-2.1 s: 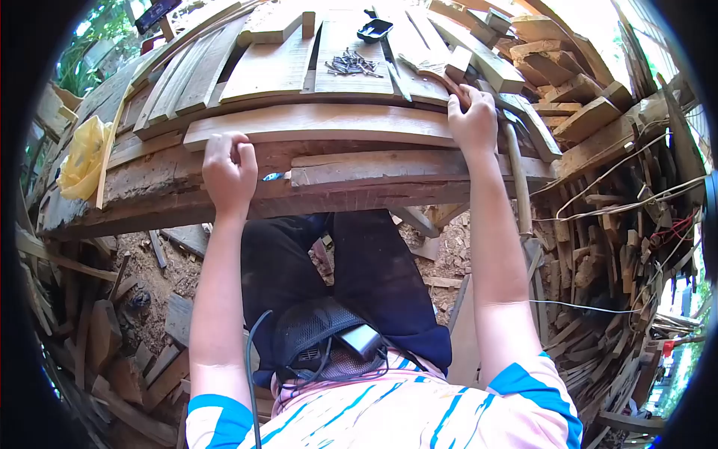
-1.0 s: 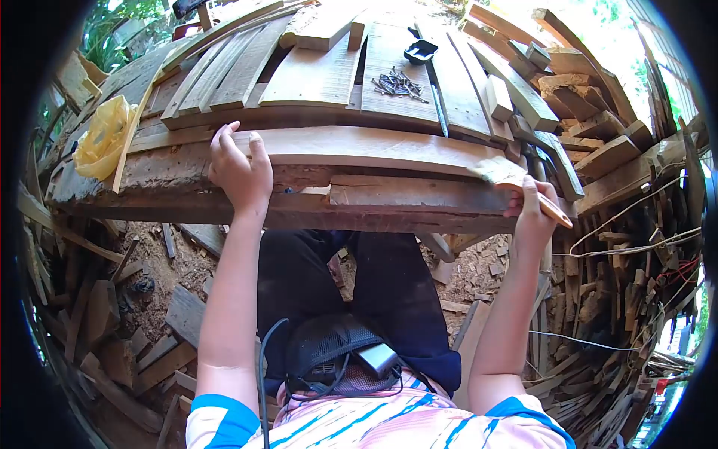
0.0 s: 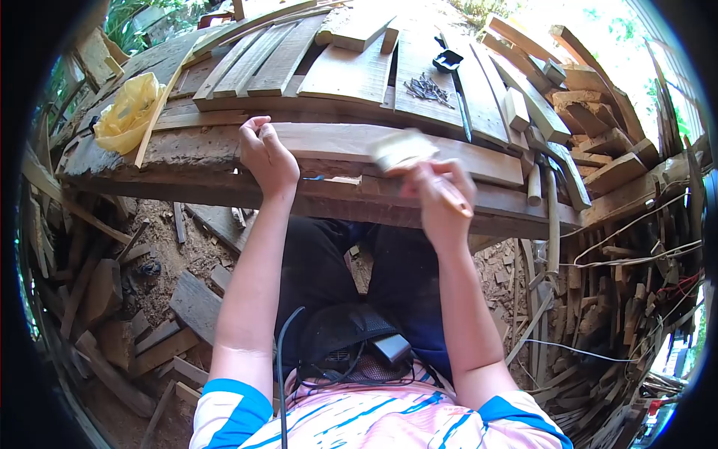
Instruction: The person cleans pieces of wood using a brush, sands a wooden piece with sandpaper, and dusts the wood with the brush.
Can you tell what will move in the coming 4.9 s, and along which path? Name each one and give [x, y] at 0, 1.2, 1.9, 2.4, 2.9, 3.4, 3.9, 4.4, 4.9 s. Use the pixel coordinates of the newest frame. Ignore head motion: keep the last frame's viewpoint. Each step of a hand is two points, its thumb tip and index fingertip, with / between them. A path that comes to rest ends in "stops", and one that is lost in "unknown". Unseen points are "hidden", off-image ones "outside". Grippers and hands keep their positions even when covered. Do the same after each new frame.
paintbrush with orange wooden handle: [417, 165] [467, 211] [438, 272] [435, 270] [434, 270] [544, 191] [485, 186] [401, 174] [296, 183]
long wooden plank with face doodles: [387, 146] [392, 150] [406, 146] [418, 156] [424, 163] [403, 170] [388, 171] [392, 172] [399, 171]
left hand: [263, 124]/[264, 121] [275, 122]/[265, 120] [263, 141]/[282, 120] [283, 166]/[299, 140] [313, 167]/[297, 152] [296, 198]/[286, 148] [278, 207]/[266, 163] [277, 209]/[266, 169] [278, 210]/[269, 170]
right hand: [420, 166]/[419, 173] [485, 211]/[478, 209] [437, 283]/[439, 277] [436, 278]/[436, 273] [434, 277]/[435, 271] [566, 196]/[562, 194] [507, 188]/[509, 202] [414, 168]/[422, 183] [304, 167]/[320, 178]

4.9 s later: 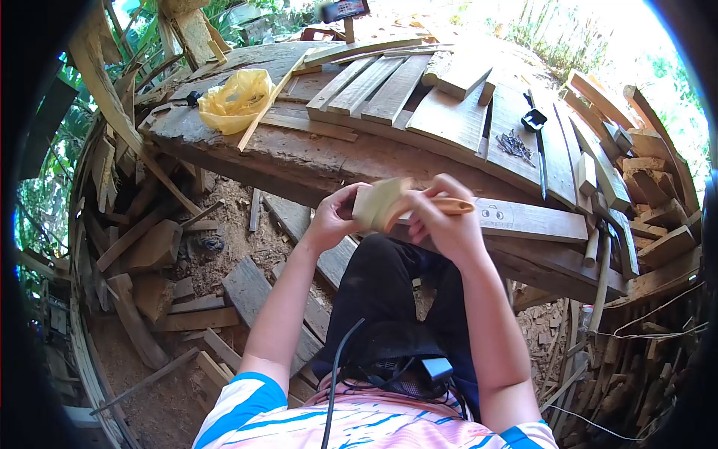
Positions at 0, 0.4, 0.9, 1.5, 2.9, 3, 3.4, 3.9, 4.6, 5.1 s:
paintbrush with orange wooden handle: [402, 204] [411, 182] [499, 201] [406, 230] [586, 248] [591, 257] [556, 273] [548, 270] [525, 268] [524, 268]
long wooden plank with face doodles: [482, 214] [478, 213] [475, 213] [478, 223] [451, 222] [446, 222] [430, 229] [417, 152] [368, 93] [369, 96]
left hand: [374, 224]/[372, 188] [374, 223]/[372, 189] [379, 208]/[368, 177] [377, 234]/[365, 189] [338, 249]/[326, 220] [331, 250]/[319, 221] [306, 258]/[318, 247] [295, 228]/[317, 221] [323, 129]/[333, 128] [459, 122]/[447, 101]
right hand: [411, 194]/[422, 205] [400, 182]/[411, 195] [506, 198]/[506, 207] [395, 233]/[419, 243] [592, 254]/[589, 265] [594, 260]/[592, 269] [554, 284]/[552, 286] [530, 290]/[541, 285] [496, 291]/[516, 278] [493, 294]/[517, 279]

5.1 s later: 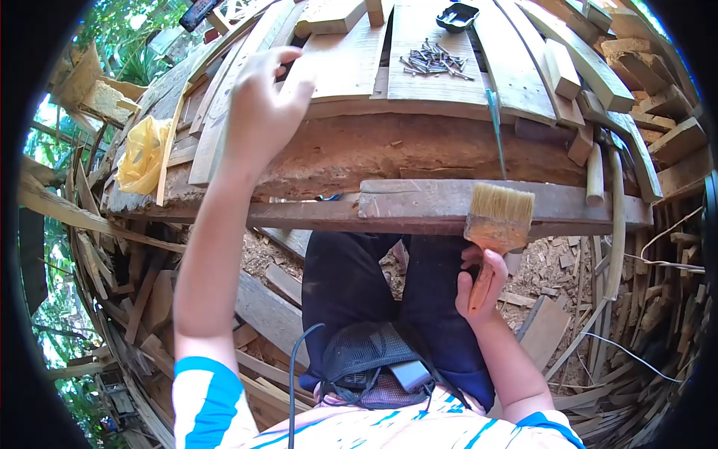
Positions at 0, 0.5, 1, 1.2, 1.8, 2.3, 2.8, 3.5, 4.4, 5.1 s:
paintbrush with orange wooden handle: [495, 233] [489, 240] [487, 236] [490, 232] [497, 227] [501, 231] [504, 243] [478, 42] stops
tapered wooden wedge: hidden [385, 9] [362, 27] [304, 113] [336, 191] [401, 162] [410, 160] [410, 160] [430, 153] [423, 153]
left hand: [314, 72]/[294, 53] [388, 1]/outside [248, 60]/[260, 59] [180, 213]/[198, 196] [217, 203]/[242, 200] [290, 137]/[291, 160] [272, 114]/[293, 132] [282, 124]/[299, 139] [322, 127]/[321, 136] [303, 130]/[310, 147]
right hand: [460, 274]/[488, 249] [459, 278]/[485, 256] [464, 279]/[486, 255] [460, 275]/[484, 254] [463, 271]/[487, 248] [462, 273]/[487, 250] [483, 297]/[503, 266] [520, 73]/[528, 68] [450, 81]/[450, 69] [456, 75]/[450, 70]

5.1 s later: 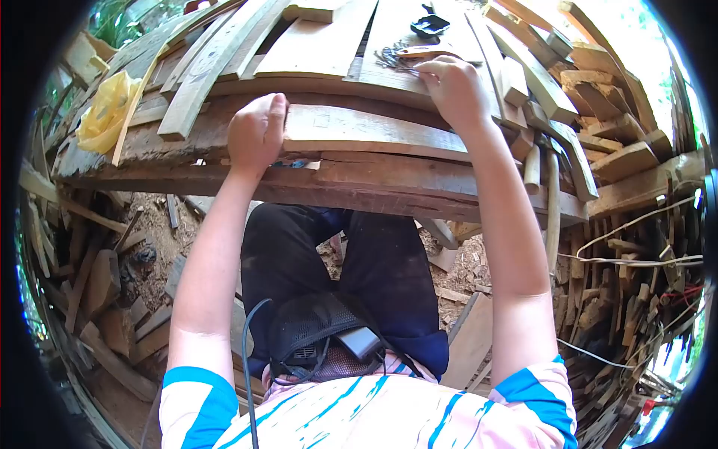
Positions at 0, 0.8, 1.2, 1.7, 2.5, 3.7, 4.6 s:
tapered wooden wedge: [381, 132] [366, 129] [387, 131] [371, 131] [390, 140] [395, 140] [396, 141]
small metal nail: [415, 71] [399, 121] [413, 113] [409, 116] [407, 120] [414, 125] [419, 142]
left hand: [280, 96]/[280, 115] [298, 111]/[293, 105] [325, 144]/[310, 102] [286, 85]/[283, 121] [292, 98]/[299, 108] [355, 153]/[376, 115] [399, 173]/[411, 145]
right hand: [421, 72]/[416, 68] [411, 123]/[409, 111] [429, 116]/[425, 111] [425, 116]/[422, 110] [419, 120]/[421, 113] [422, 128]/[427, 121] [430, 155]/[438, 150]

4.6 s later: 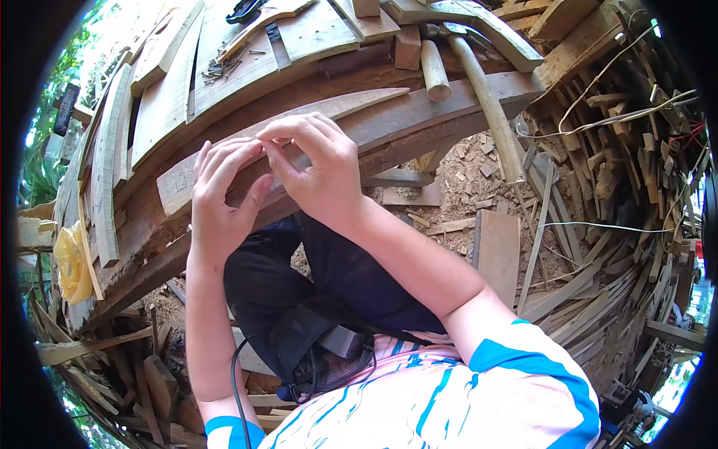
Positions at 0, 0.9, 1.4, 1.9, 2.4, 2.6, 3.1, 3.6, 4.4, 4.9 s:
small metal nail: [257, 139] [258, 151] [258, 156] [258, 165] [257, 167] [258, 167] [260, 160] hidden hidden hidden
left hand: [266, 178]/[259, 144] [245, 155]/[240, 156] [256, 160]/[247, 152] [259, 167]/[250, 155] [259, 167]/[252, 162] [260, 166]/[252, 161] [256, 165]/[252, 151] [237, 160]/[230, 151] [229, 160]/[224, 153] [226, 157]/[224, 150]
right hand: [272, 145]/[270, 137] [408, 187]/[405, 180] [409, 159]/[411, 160] [405, 153]/[406, 155] [403, 153]/[405, 156] [404, 153]/[405, 156] [411, 148]/[413, 153] [440, 172]/[436, 175] [335, 53]/[353, 9] [323, 85]/[325, 77]

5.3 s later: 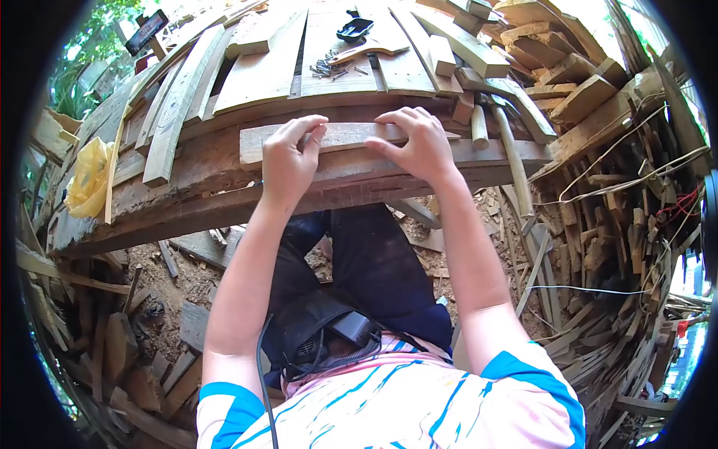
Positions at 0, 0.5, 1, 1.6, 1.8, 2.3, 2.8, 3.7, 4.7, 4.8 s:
tapered wooden wedge: [350, 136] [352, 115] [351, 120] [350, 125] [347, 125] [341, 127] [339, 128] [348, 139] [339, 140] [340, 139]
left hand: [321, 128]/[323, 121] [314, 115]/[313, 106] [314, 117]/[311, 110] [247, 129]/[248, 119] [247, 131]/[243, 115] [274, 167]/[256, 125] [271, 168]/[258, 128] [276, 185]/[270, 141] stops
right hand: [370, 141]/[384, 125] [388, 122]/[396, 107] [382, 127]/[392, 106] [388, 115]/[407, 102] [403, 106]/[442, 94] [409, 105]/[441, 103] [411, 104]/[433, 102] [442, 112]/[449, 114] [408, 114]/[432, 83] [408, 111]/[434, 83]

